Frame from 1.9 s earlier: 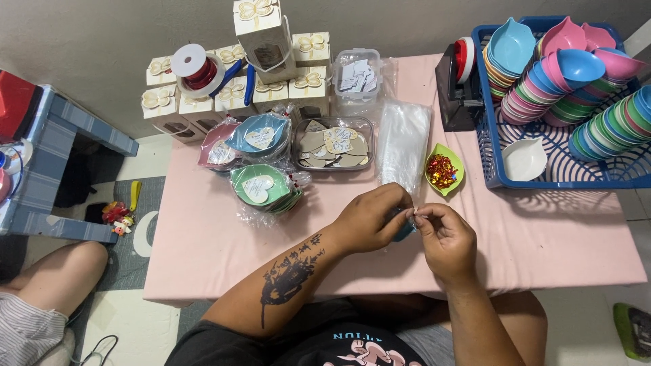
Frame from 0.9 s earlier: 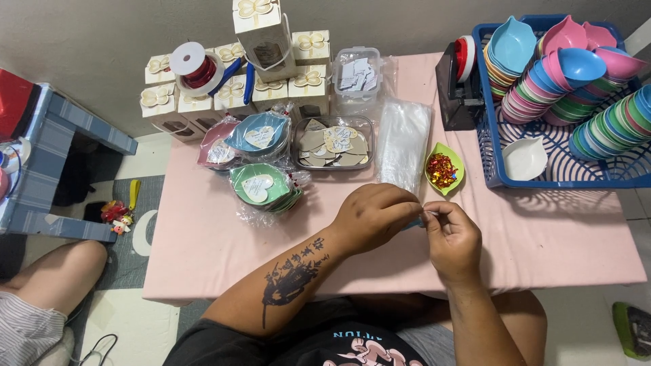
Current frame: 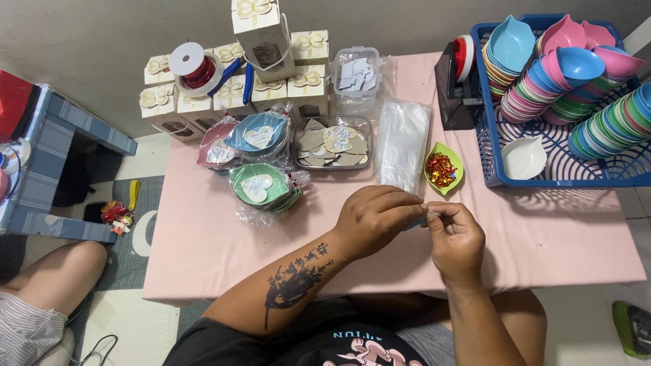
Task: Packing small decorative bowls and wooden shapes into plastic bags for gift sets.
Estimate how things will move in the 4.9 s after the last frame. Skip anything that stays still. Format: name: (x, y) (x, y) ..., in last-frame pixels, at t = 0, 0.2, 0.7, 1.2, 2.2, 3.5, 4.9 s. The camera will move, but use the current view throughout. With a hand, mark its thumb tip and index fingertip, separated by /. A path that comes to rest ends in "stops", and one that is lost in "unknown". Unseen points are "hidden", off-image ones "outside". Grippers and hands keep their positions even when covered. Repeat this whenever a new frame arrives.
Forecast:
blue leaf-shaped bowl wrapped in clear plastic: (410, 223) (410, 223) (403, 227) (399, 232) (400, 232) (408, 232) (411, 226)
left hand: (420, 210)/(427, 208) (418, 212)/(421, 209) (419, 223)/(420, 216) (416, 221)/(415, 214) (416, 223)/(413, 216) (423, 222)/(423, 218) (420, 243)/(428, 208)
right hand: (430, 212)/(432, 210) (429, 211)/(433, 212) (425, 216)/(430, 216) (419, 220)/(425, 212) (424, 218)/(434, 210) (426, 224)/(432, 230) (436, 215)/(432, 236)

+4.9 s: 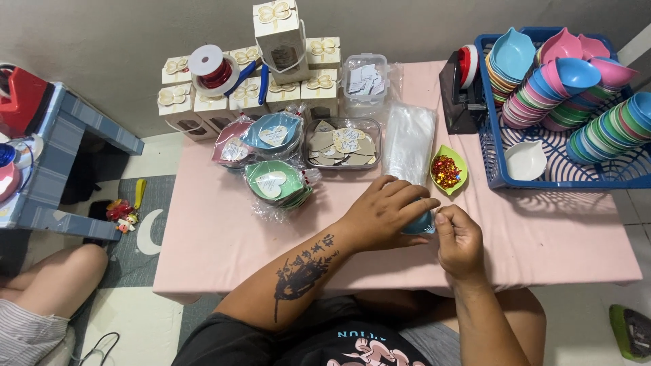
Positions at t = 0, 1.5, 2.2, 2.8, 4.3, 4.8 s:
blue leaf-shaped bowl wrapped in clear plastic: (418, 222) (214, 133) (232, 134) stops
left hand: (426, 238)/(435, 204) (233, 137)/(212, 128) (234, 137)/(235, 116) (228, 127)/(230, 113) (422, 321)/(445, 313) unknown
right hand: (442, 211)/(438, 231) (435, 209)/(426, 213) (430, 211)/(424, 214) (429, 212)/(423, 215) (424, 208)/(421, 213) (443, 198)/(450, 182)

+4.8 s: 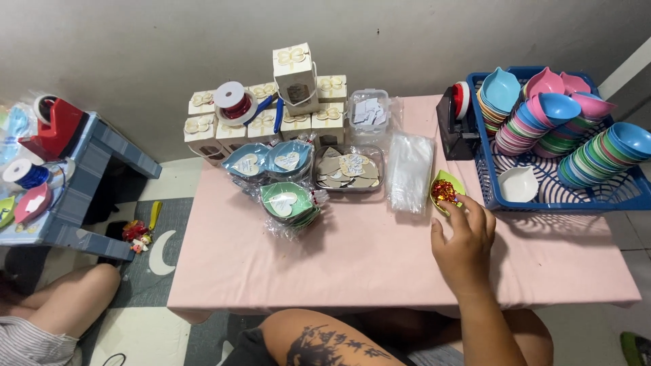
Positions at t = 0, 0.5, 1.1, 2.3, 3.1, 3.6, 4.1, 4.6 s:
right hand: (439, 221)/(443, 205) (448, 215)/(445, 200) (412, 217)/(417, 203) (418, 199)/(418, 201) (413, 206)/(418, 195) (422, 197)/(422, 199) (420, 198)/(420, 199) (408, 203)/(418, 193)

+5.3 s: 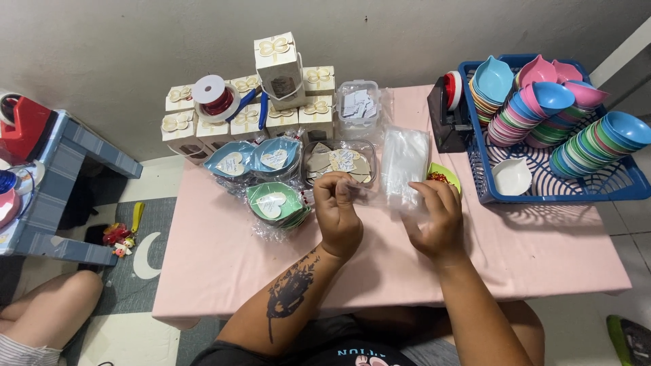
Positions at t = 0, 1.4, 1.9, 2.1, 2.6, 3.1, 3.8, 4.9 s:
white leaf-shaped bowl: (512, 177) (510, 176) (512, 177) (523, 167) (442, 215) (422, 207) (408, 200) (374, 214)
clear plastic bag: (380, 195) (401, 207) (397, 201) (393, 193) (364, 169) (408, 204) (408, 203) (386, 217)
left hand: (341, 185)/(349, 187) (410, 216)/(408, 205) (402, 203)/(401, 199) (400, 199)/(397, 194) (379, 181)/(380, 183) (399, 198)/(396, 187) (397, 199)/(397, 181) (369, 209)/(372, 190)
right hand: (401, 211)/(411, 186) (524, 164)/(523, 152) (529, 163)/(529, 158) (558, 155)/(559, 153) (476, 217)/(482, 221) (451, 209)/(455, 215) (439, 209)/(436, 205) (405, 224)/(399, 218)

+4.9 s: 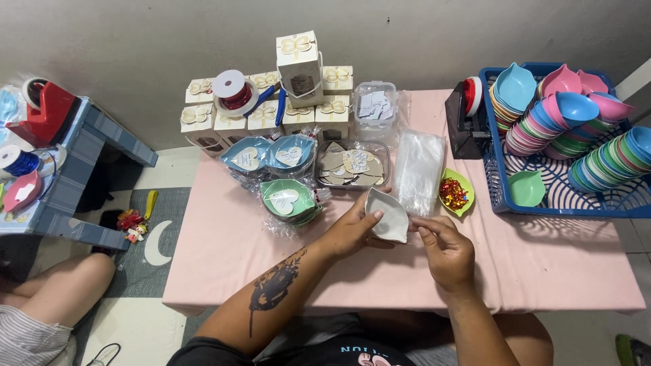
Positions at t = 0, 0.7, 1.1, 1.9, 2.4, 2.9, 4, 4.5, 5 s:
white leaf-shaped bowl: (387, 216) (371, 209) (367, 218) (375, 203) (380, 202) (387, 207) (404, 211) (388, 232) (386, 235)
clear plastic bag: (399, 220) (388, 214) (383, 233) (388, 206) (394, 205) (399, 209) (409, 213) (404, 228) (400, 232)
heart-shaped printed tag: hidden hidden (354, 158) (438, 174) (431, 210) (425, 217) (401, 214) hidden hidden
left hand: (382, 210)/(386, 191) (365, 201)/(376, 193) (363, 210)/(389, 202) (367, 198)/(382, 194) (364, 201)/(372, 180) (374, 212)/(378, 187) (380, 221)/(375, 184) (399, 251)/(395, 204) (397, 251)/(393, 215)
right hand: (418, 227)/(412, 221) (437, 178)/(429, 188) (369, 163)/(368, 152) (450, 184)/(450, 177) (442, 225)/(448, 215) (435, 227)/(441, 210) (440, 223)/(433, 225) (413, 241)/(415, 243) (414, 243)/(412, 238)

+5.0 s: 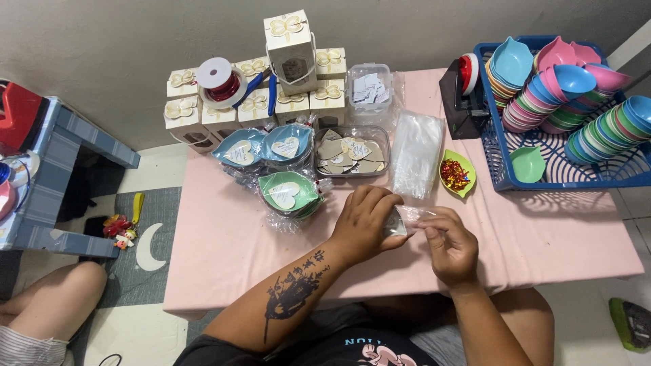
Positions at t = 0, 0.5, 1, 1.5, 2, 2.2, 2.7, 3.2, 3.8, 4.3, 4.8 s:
white leaf-shaped bowl: (394, 223) (402, 233) (404, 236) (397, 233) (389, 230) (388, 234) (396, 233) (400, 228) stops
clear plastic bag: (409, 219) (416, 228) (412, 234) (404, 230) (407, 231) (399, 235) (401, 233) (406, 228) (415, 218) (402, 225) (402, 229)
left hand: (406, 238)/(399, 202) (410, 247)/(411, 211) (403, 243)/(410, 225) (395, 237)/(400, 219) (390, 239)/(392, 221) (390, 243)/(393, 224) (397, 233)/(396, 222) (403, 237)/(404, 215) (409, 216)/(408, 216) (406, 231)/(412, 205) (407, 234)/(411, 214)
right hand: (425, 228)/(421, 224) (411, 233)/(418, 212) (426, 222)/(424, 231) (412, 227)/(412, 215) (403, 250)/(408, 221) (396, 245)/(395, 232) (406, 233)/(404, 230) (418, 221)/(413, 220) (425, 214)/(420, 216) (415, 231)/(413, 230) (416, 226)/(415, 225)

